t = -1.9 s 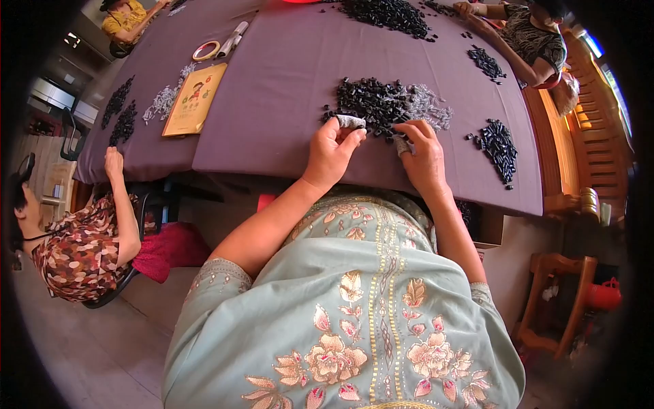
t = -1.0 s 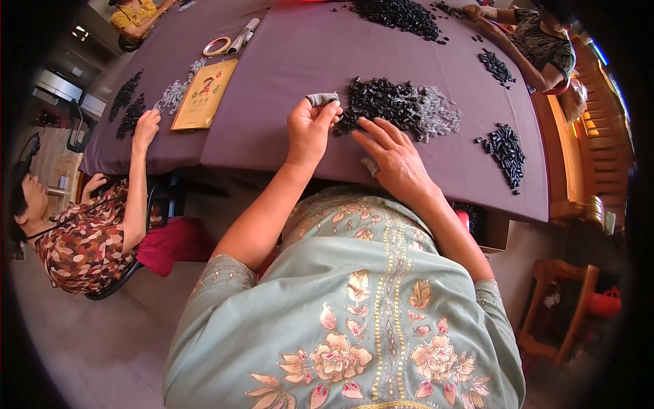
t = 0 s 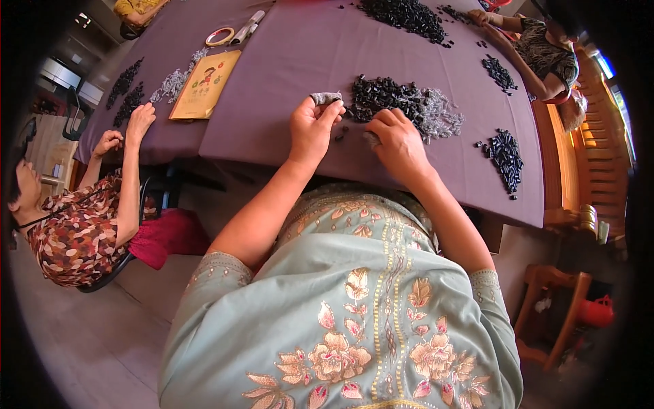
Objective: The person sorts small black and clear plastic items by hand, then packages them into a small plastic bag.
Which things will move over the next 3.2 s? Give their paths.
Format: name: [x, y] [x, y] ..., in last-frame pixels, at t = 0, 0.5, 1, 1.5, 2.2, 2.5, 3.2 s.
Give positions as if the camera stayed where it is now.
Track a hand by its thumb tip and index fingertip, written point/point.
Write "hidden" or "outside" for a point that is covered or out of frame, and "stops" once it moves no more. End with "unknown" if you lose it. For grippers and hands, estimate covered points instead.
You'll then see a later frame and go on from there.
small black plastic cap: [340, 100] [364, 110] [340, 101] [366, 120] [362, 120] [362, 118] [384, 129]
left hand: [338, 103]/[336, 101] [362, 109]/[361, 109] [334, 99]/[335, 98] [364, 124]/[363, 122] [357, 125]/[358, 120] [356, 122]/[357, 119] [382, 134]/[382, 131]
right hand: [377, 142]/[371, 131] [418, 151]/[416, 136] [369, 138]/[363, 131] [393, 126]/[386, 116] [387, 123]/[384, 118] [379, 124]/[377, 116] [399, 133]/[393, 125]

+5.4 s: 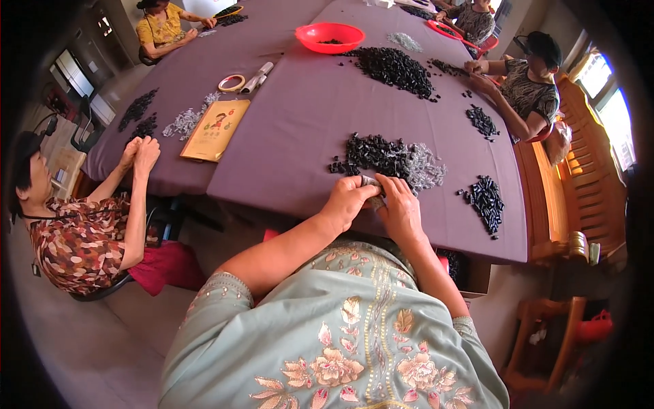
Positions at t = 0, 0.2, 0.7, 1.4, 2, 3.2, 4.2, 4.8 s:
small black plastic cap: [380, 188] [378, 182] [377, 185] [385, 193] [380, 195] [378, 199] [469, 192] hidden
left hand: [377, 186]/[380, 188] [381, 183]/[383, 189] [382, 190]/[385, 199] [370, 164]/[374, 169] [243, 21]/[278, 9] [194, 21]/[220, 1] [336, 150]/[341, 144] [372, 199]/[370, 192]
right hand: [380, 205]/[380, 175] [383, 202]/[380, 177] [380, 204]/[379, 183] [379, 205]/[382, 185] [373, 200]/[378, 186] [370, 205]/[376, 192] [466, 195]/[472, 198] [465, 199]/[473, 194]

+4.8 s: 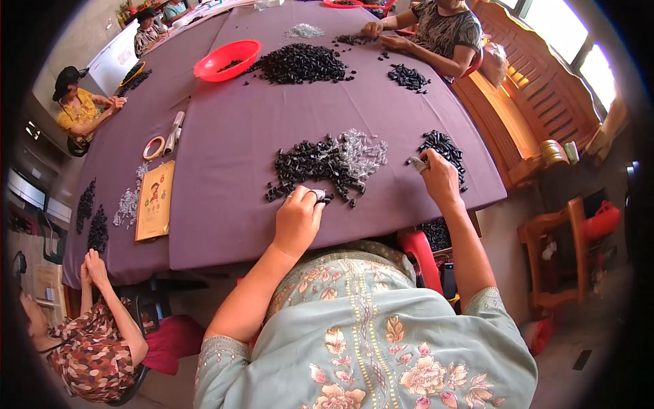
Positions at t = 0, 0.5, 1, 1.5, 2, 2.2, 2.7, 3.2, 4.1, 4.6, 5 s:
left hand: [322, 207]/[317, 201] [311, 213]/[306, 208] [312, 212]/[307, 207] [312, 213]/[306, 207] [314, 213]/[306, 208] [313, 213]/[306, 209] [312, 212]/[306, 208] [311, 209]/[303, 207] [309, 208]/[305, 204] [309, 208]/[303, 207] [306, 207]/[303, 202]
right hand: [417, 164]/[424, 156] [379, 189]/[370, 176] [387, 192]/[377, 178] [387, 192]/[378, 180] [387, 195]/[375, 180] [388, 195]/[376, 179] [388, 193]/[377, 177] [387, 193]/[376, 178] [388, 188]/[384, 177] [393, 172]/[391, 165] [380, 179]/[380, 170]

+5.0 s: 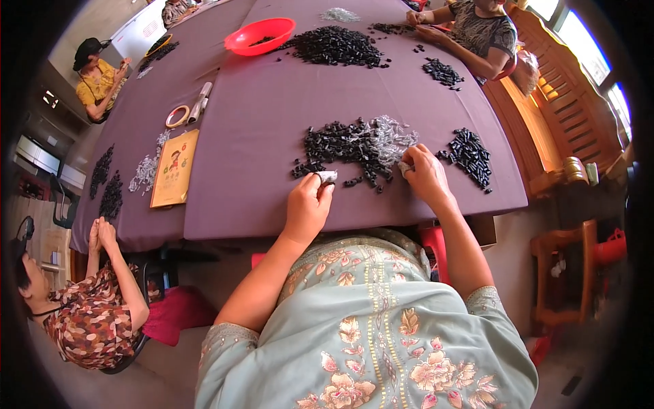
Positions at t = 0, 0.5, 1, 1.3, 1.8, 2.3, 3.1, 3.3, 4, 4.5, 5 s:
small black plastic cap: [332, 183] [330, 179] [331, 180] [371, 178] [365, 178] [362, 178] [362, 179] [361, 178] [363, 178] [399, 158] [397, 160]
small clear plastic piece: hidden [402, 161] [397, 167] [375, 174] [367, 177] [366, 177] [364, 178] [363, 177] hidden hidden hidden
left hand: [330, 188]/[327, 182] [329, 187]/[327, 179] [332, 185]/[329, 179] [367, 183]/[363, 174] [361, 179]/[355, 176] [358, 181]/[355, 178] [356, 183]/[352, 179] [355, 182]/[351, 177] [358, 181]/[352, 181] [321, 158]/[318, 155] [312, 162]/[307, 158]
right hand: [406, 169]/[407, 160] [408, 168]/[407, 160] [403, 176]/[401, 166] [378, 179]/[376, 177] [369, 183]/[367, 179] [373, 188]/[368, 175] [369, 187]/[364, 183] [369, 186]/[366, 180] [367, 190]/[366, 184] [398, 164]/[398, 159] [395, 167]/[396, 162]

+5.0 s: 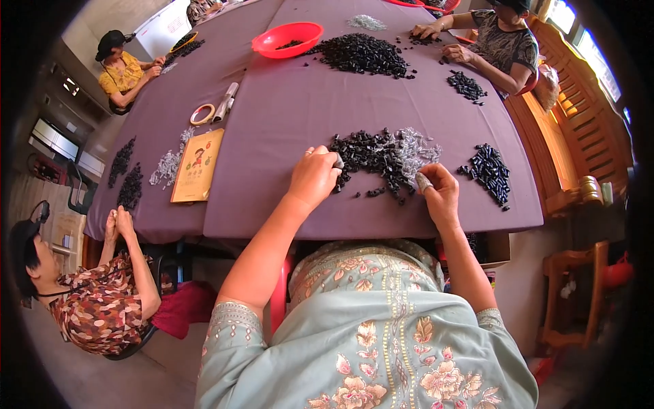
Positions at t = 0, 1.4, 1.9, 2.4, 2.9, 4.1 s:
small black plastic cap: hidden [370, 209] [345, 201] [369, 201] [373, 202] [376, 198]
left hand: [337, 170]/[333, 165] [367, 213]/[369, 210] [342, 206]/[344, 203] [364, 206]/[366, 203] [373, 206]/[374, 205] [375, 201]/[377, 202]
right hand: [418, 180]/[419, 174] [389, 236]/[375, 215] [375, 202]/[363, 189] [377, 211]/[375, 202] [383, 211]/[377, 200] [389, 208]/[383, 197]

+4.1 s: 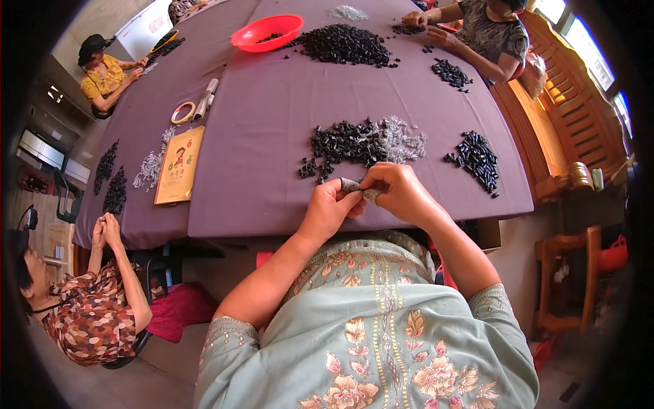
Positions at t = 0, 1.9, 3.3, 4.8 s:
left hand: [360, 193]/[363, 193] [360, 189]/[368, 199] [337, 181]/[335, 175] [372, 175]/[369, 169]
right hand: [375, 199]/[368, 188] [372, 205]/[366, 183] [383, 182]/[377, 164] [406, 175]/[406, 163]

